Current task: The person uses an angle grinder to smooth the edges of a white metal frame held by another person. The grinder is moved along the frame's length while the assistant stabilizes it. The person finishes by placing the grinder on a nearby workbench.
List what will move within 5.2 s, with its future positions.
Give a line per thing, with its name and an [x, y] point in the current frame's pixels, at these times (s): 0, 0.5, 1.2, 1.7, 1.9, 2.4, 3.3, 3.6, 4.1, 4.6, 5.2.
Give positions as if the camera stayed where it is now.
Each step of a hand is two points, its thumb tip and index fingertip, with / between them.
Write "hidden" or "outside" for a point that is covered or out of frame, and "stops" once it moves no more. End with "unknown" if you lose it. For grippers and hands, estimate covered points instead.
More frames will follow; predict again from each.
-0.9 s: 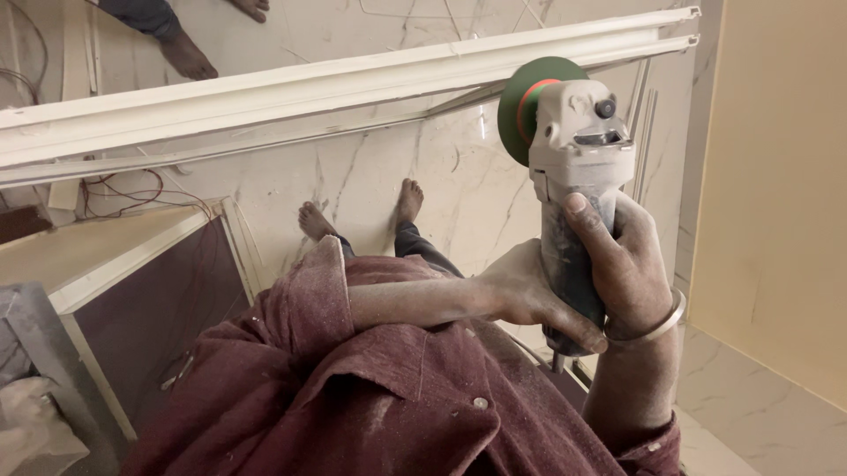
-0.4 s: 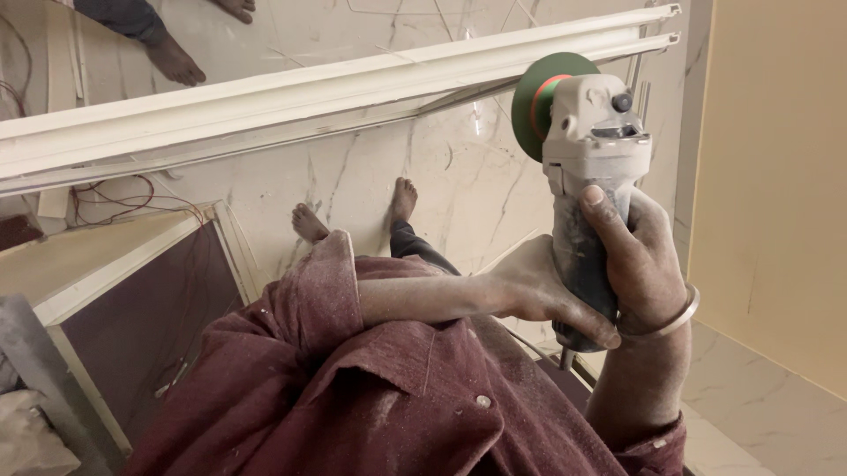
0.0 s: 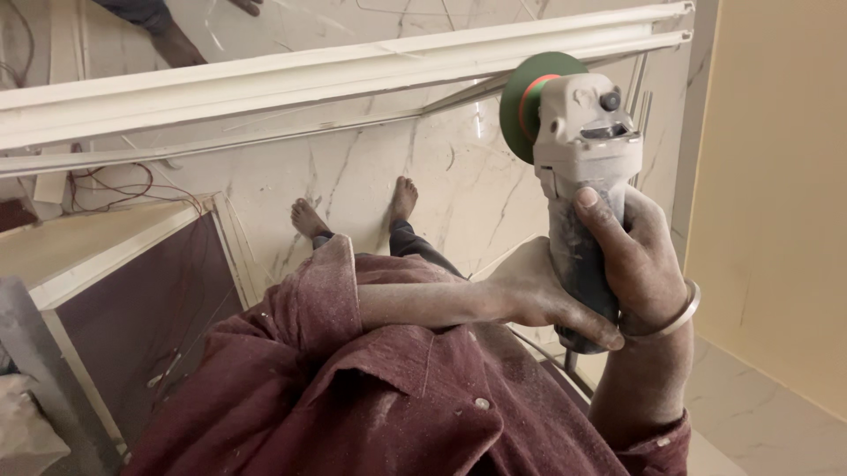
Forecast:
angle grinder: [585, 180] [543, 195] [521, 193] [582, 181] [612, 170] [648, 209] [591, 272] [602, 236] [528, 233] [379, 331] outside
left hand: [614, 342]/[601, 285] [586, 357]/[575, 285] [574, 365]/[558, 283] [614, 343]/[605, 284] [630, 332]/[615, 277] [605, 334]/[587, 310] [503, 356]/[490, 315] [530, 325]/[505, 301] [511, 324]/[471, 307] [420, 395]/[385, 368] outside
right hand: [587, 194]/[563, 194] [541, 216]/[526, 206] [516, 213]/[505, 207] [586, 194]/[559, 191] [619, 182]/[590, 179] [663, 225]/[629, 205] [580, 273]/[569, 245] [609, 230]/[575, 204] [535, 221]/[496, 209] [376, 334]/[344, 317] outside

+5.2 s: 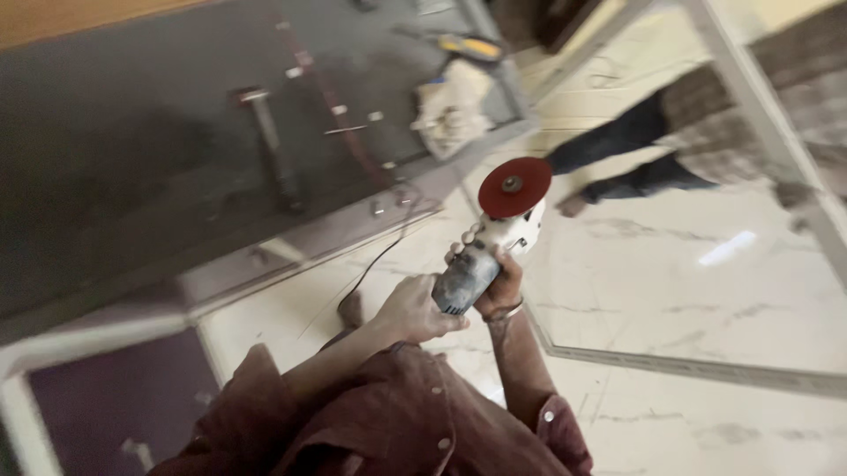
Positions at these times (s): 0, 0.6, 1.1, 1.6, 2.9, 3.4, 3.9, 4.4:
angle grinder: [492, 242] [252, 223] [197, 202] [217, 176] hidden hidden hidden hidden
left hand: [466, 327]/[449, 303] [298, 291]/[278, 285] [242, 245]/[220, 256] [259, 216]/[233, 229] [653, 184]/[634, 193] [599, 195]/[582, 205] [665, 96]/[654, 107] [599, 119]/[598, 131]
right hand: [499, 242]/[473, 216] [214, 231]/[205, 226] [376, 272]/[379, 239] [460, 350]/[479, 353] [715, 314]/[702, 318] [717, 293]/[706, 301] [801, 102]/[791, 110] [703, 57]/[696, 68]

